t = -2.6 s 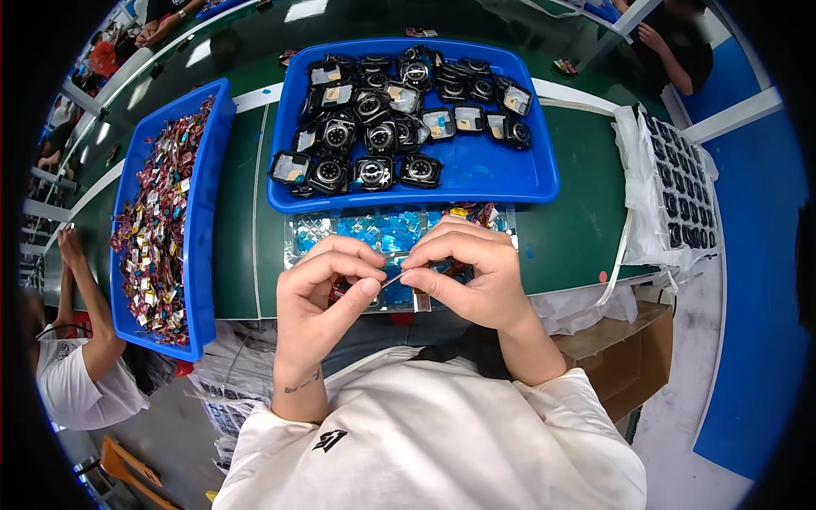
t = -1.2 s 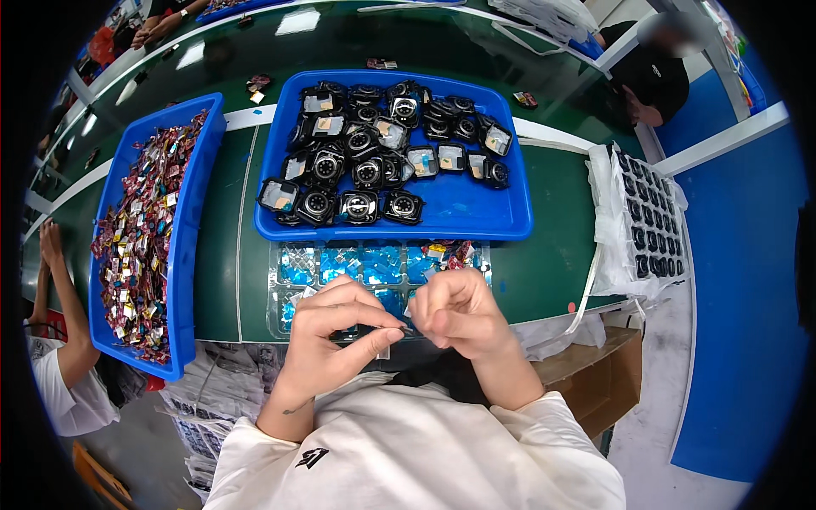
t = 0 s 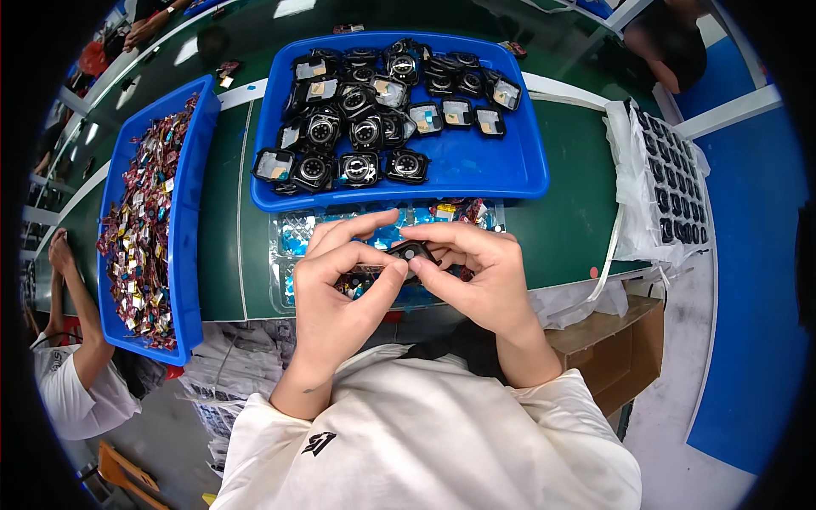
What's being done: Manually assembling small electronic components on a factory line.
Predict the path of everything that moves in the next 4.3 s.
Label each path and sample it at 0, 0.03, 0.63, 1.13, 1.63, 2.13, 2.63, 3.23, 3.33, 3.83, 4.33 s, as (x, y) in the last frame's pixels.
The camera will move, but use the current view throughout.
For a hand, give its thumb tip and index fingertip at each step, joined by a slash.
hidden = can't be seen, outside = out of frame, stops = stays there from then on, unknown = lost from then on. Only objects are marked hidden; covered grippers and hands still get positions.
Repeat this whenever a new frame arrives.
black smartwatch case: (412, 254) (411, 253) (415, 251) (426, 253) (435, 253) (426, 260) (434, 302) (539, 39) (558, 49) (568, 60) (491, 42)
red circuit board with battery: (361, 277) (362, 275) (379, 274) (400, 272) (417, 269) (415, 267) (423, 304) (532, 39) (553, 48) (563, 59) (555, 55)
red circuit board with battery: hidden hidden hidden hidden hidden hidden hidden hidden hidden (323, 262) (376, 247)
left hand: (401, 268)/(399, 262) (399, 268)/(398, 262) (403, 270)/(400, 256) (397, 270)/(393, 258) (402, 283)/(399, 270) (396, 275)/(393, 264) (408, 311)/(402, 297) (363, 260)/(356, 229) (341, 250)/(335, 227) (327, 267)/(326, 248) (360, 251)/(356, 232)
right hand: (418, 262)/(408, 232) (418, 262)/(408, 232) (426, 249)/(423, 232) (434, 237)/(431, 220) (425, 250)/(439, 232) (418, 266)/(437, 251) (440, 316)/(432, 303) (540, 57)/(540, 50) (551, 57)/(558, 51) (565, 68)/(573, 66) (427, 250)/(428, 230)

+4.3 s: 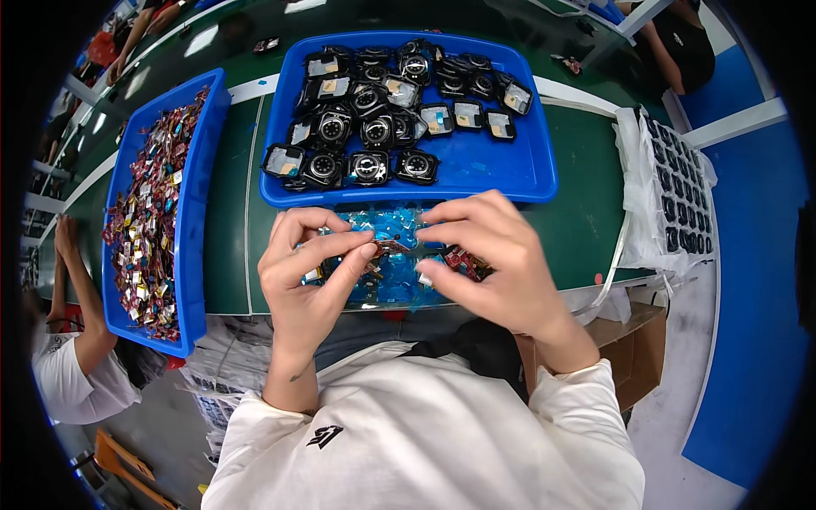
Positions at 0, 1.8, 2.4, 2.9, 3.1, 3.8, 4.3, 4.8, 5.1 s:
black smartwatch case: (417, 167) (417, 167) (417, 167) (444, 180) (452, 207) (409, 247) (408, 245) (416, 245) (426, 247)
red circuit board with battery: (385, 246) (361, 306) (324, 293) (332, 300) (325, 291) (366, 268) (368, 264) (373, 264) (405, 260)
left hand: (369, 250)/(366, 231) (401, 303)/(397, 300) (378, 279)/(381, 282) (387, 293)/(384, 288) (391, 277)/(386, 271) (394, 248)/(390, 244) (397, 243)/(391, 243) (394, 253)/(389, 241) (402, 267)/(401, 260)
right hand: (436, 251)/(437, 231) (431, 299)/(427, 301) (428, 263)/(413, 215) (441, 207)/(435, 166) (445, 214)/(438, 184) (404, 262)/(399, 221) (409, 254)/(399, 221) (426, 236)/(412, 211) (424, 245)/(421, 224)

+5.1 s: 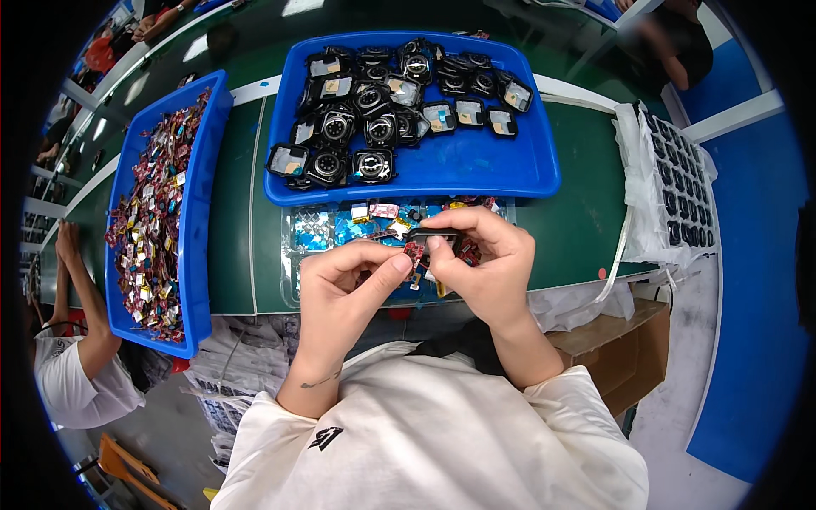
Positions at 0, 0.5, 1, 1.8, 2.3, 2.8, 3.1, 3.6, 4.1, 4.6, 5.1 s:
black smartwatch case: (432, 241) (447, 259) (583, 63) (587, 77) (579, 70) stops
red circuit board with battery: (413, 252) (430, 262) (576, 62) (580, 74) (574, 68) (574, 68) (574, 68) (574, 68) (574, 68) hidden hidden
red circuit board with battery: hidden hidden hidden hidden (403, 260) (423, 247) (402, 262) (396, 283) (384, 290) (359, 279) (344, 283)
left hand: (408, 263)/(407, 256) (415, 268)/(397, 252) (380, 255)/(377, 245) (371, 239)/(367, 237) (408, 268)/(405, 263) (415, 283)/(422, 259) (397, 270)/(399, 255) (410, 287)/(410, 272) (415, 290)/(414, 281) (383, 279)/(383, 276) (376, 280)/(375, 276)
right hand: (430, 241)/(426, 220) (442, 256)/(439, 236) (589, 62)/(592, 68) (590, 85)/(591, 80) (423, 269)/(417, 246) (440, 253)/(445, 211) (415, 307)/(430, 275) (435, 274)/(434, 258) (442, 294)/(441, 290) (451, 232)/(425, 203) (428, 118)/(385, 104)

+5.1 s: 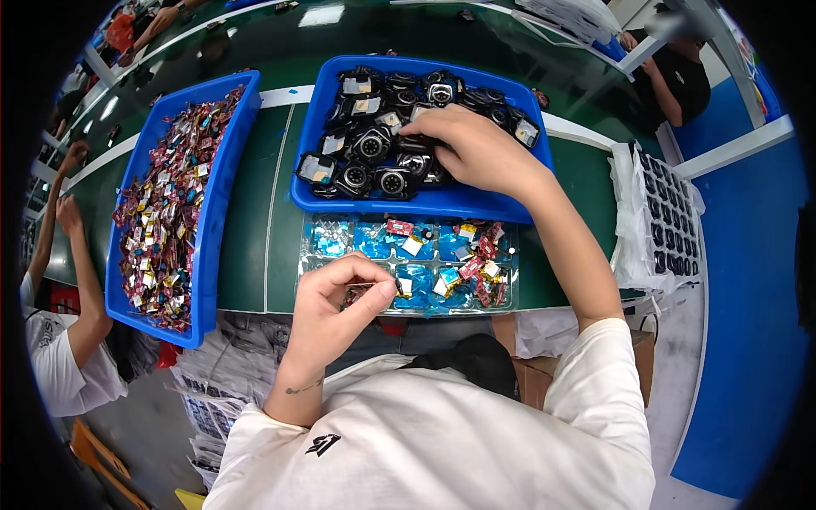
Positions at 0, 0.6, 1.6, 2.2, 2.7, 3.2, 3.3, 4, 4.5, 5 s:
black smartwatch case: hidden (491, 207) (433, 242) (440, 235) (453, 250) (463, 255) (464, 254) (466, 261) (583, 102) (579, 110)
red circuit board with battery: (363, 288) (404, 275) (388, 262) (407, 262) (428, 260) (445, 264) (443, 264) (447, 266) (576, 101) (574, 111)
left hand: (393, 288)/(392, 285) (426, 275)/(423, 270) (407, 251)/(404, 251) (419, 257)/(418, 243) (413, 278)/(410, 264) (423, 279)/(421, 267) (427, 279)/(424, 264) (420, 277)/(415, 264) (382, 258)/(380, 242) (383, 236)/(379, 228)
right hand: (447, 146)/(409, 128) (478, 209)/(477, 180) (423, 253)/(422, 224) (439, 240)/(441, 220) (437, 251)/(440, 232) (449, 253)/(452, 244) (449, 253)/(453, 245) (454, 268)/(448, 244) (583, 98)/(587, 108) (585, 113)/(590, 114)

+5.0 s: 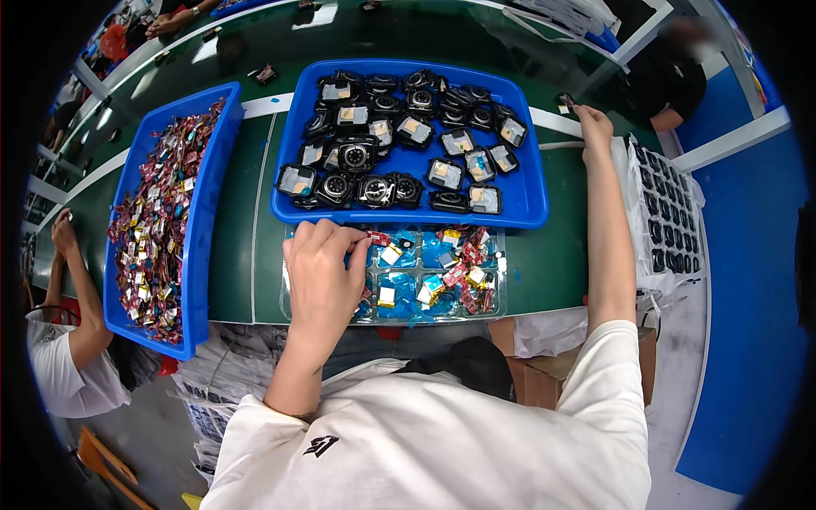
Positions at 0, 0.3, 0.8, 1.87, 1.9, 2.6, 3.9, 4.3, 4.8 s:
black smartwatch case: (569, 102) (527, 96) (527, 96) (527, 96) (527, 96) (527, 96) hidden hidden hidden
black smartwatch case: (449, 201) (449, 201) (449, 201) (449, 201) (449, 201) (449, 201) (408, 243) (406, 243) (427, 239)
red circuit board with battery: (379, 238) (387, 254) (397, 275) (376, 288) (376, 288) (374, 302) (365, 256) (364, 256) (401, 242)
left hand: (365, 244)/(360, 236) (368, 255)/(361, 257) (386, 279)/(385, 270) (397, 293)/(393, 280) (397, 294)/(392, 283) (400, 305)/(397, 300) (393, 252)/(388, 246) (392, 249)/(387, 244) (395, 256)/(389, 241)
right hand: (575, 105)/(581, 106) (462, 239)/(460, 211) (426, 276)/(422, 265) (421, 283)/(420, 270) (422, 283)/(421, 271) (426, 269)/(429, 264) (408, 262)/(414, 232) (405, 259)/(409, 234) (431, 236)/(433, 217)

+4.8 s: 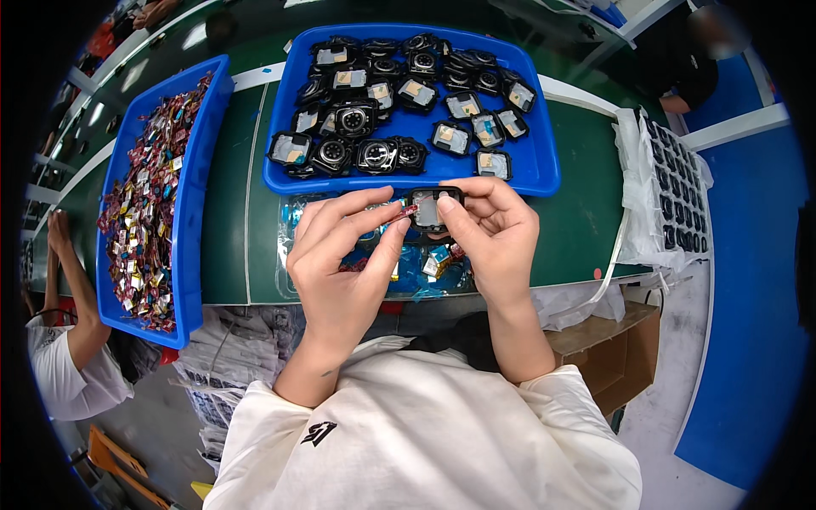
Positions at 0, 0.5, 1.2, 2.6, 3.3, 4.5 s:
black smartwatch case: (435, 208) (442, 235) (430, 224) (578, 69) hidden (550, 59)
red circuit board with battery: (408, 210) (420, 247) (413, 234) (571, 71) hidden (553, 65)
red circuit board with battery: hidden hidden hidden (343, 277) (339, 287) (387, 237)
left hand: (401, 226)/(394, 209) (410, 262)/(408, 247) (404, 251)/(399, 238) (317, 245)/(311, 233) (337, 303)/(333, 279) (381, 249)/(373, 235)
right hand: (439, 204)/(442, 184) (436, 232)/(441, 215) (431, 227)/(434, 216) (579, 63)/(583, 73) (538, 86)/(535, 74) (398, 259)/(391, 226)

